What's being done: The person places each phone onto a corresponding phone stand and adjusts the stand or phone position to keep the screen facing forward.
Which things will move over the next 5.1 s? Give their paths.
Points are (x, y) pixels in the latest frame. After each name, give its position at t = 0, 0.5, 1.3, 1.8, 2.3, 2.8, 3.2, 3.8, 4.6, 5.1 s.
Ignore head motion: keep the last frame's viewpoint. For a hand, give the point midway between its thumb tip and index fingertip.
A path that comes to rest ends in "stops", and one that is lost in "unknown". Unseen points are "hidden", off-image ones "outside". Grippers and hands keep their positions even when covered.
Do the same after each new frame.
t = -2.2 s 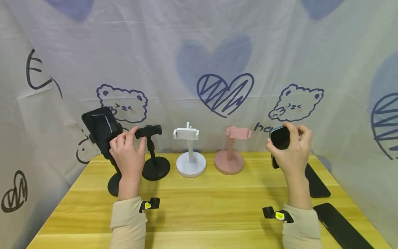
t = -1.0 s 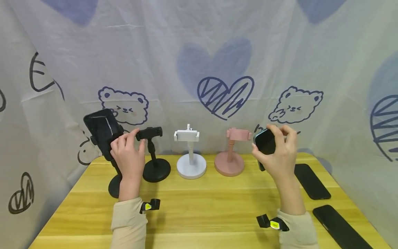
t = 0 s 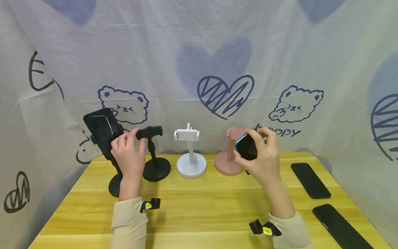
black phone with light blue edge: (248, 150) (238, 153) (227, 158) (221, 160) (213, 164) (204, 169) (201, 172) (195, 170) (184, 168) (175, 166)
right hand: (239, 140) (230, 145) (218, 150) (213, 154) (205, 158) (197, 165) (193, 168) (188, 166) (176, 164) (168, 163)

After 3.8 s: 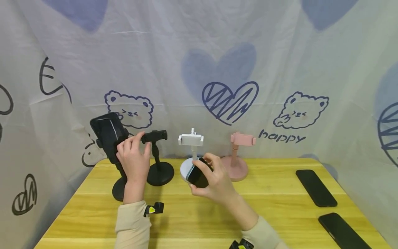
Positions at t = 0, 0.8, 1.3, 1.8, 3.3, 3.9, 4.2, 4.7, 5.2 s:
black phone with light blue edge: (199, 175) (187, 173) (179, 171) (172, 165) (162, 151) (160, 147) (160, 144) (156, 141) (154, 141)
right hand: (192, 171) (180, 169) (172, 167) (166, 161) (157, 145) (155, 139) (154, 137) (150, 130) (148, 127)

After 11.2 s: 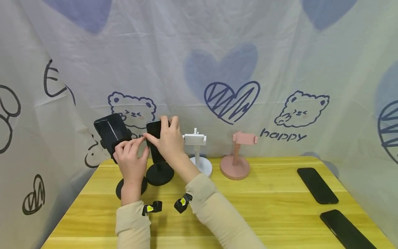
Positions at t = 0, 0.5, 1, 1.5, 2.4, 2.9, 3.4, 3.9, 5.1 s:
left hand: (146, 140) (146, 141) (146, 141) (148, 139) (171, 140) (180, 143) (185, 141) (185, 140) (187, 138)
right hand: (154, 126) (159, 128) (166, 134) (177, 142) (213, 160) (235, 166) (254, 171) (272, 175) (304, 182)

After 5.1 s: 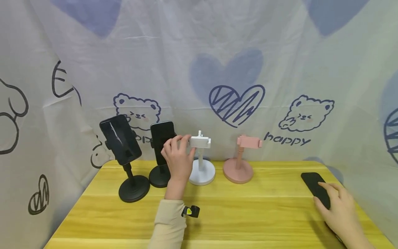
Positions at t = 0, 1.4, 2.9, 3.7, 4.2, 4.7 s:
black phone: (343, 241) (343, 241) (349, 236) (345, 236) (344, 234) (342, 231)
right hand: (309, 187) (318, 208) (321, 218) (317, 216) (317, 212) (317, 210)

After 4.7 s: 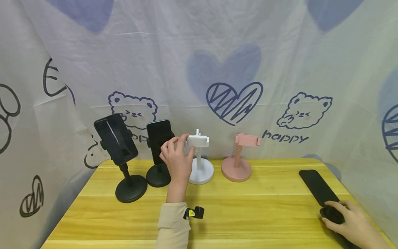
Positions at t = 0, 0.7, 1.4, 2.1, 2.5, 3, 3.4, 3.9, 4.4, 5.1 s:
black phone: (342, 230) (340, 227) (336, 218) (322, 206) (313, 201) (303, 196) (295, 191) (285, 185) (276, 179) (262, 175)
right hand: (315, 207) (313, 204) (308, 194) (297, 186) (287, 183) (281, 179) (275, 177) (266, 172) (258, 168) (245, 164)

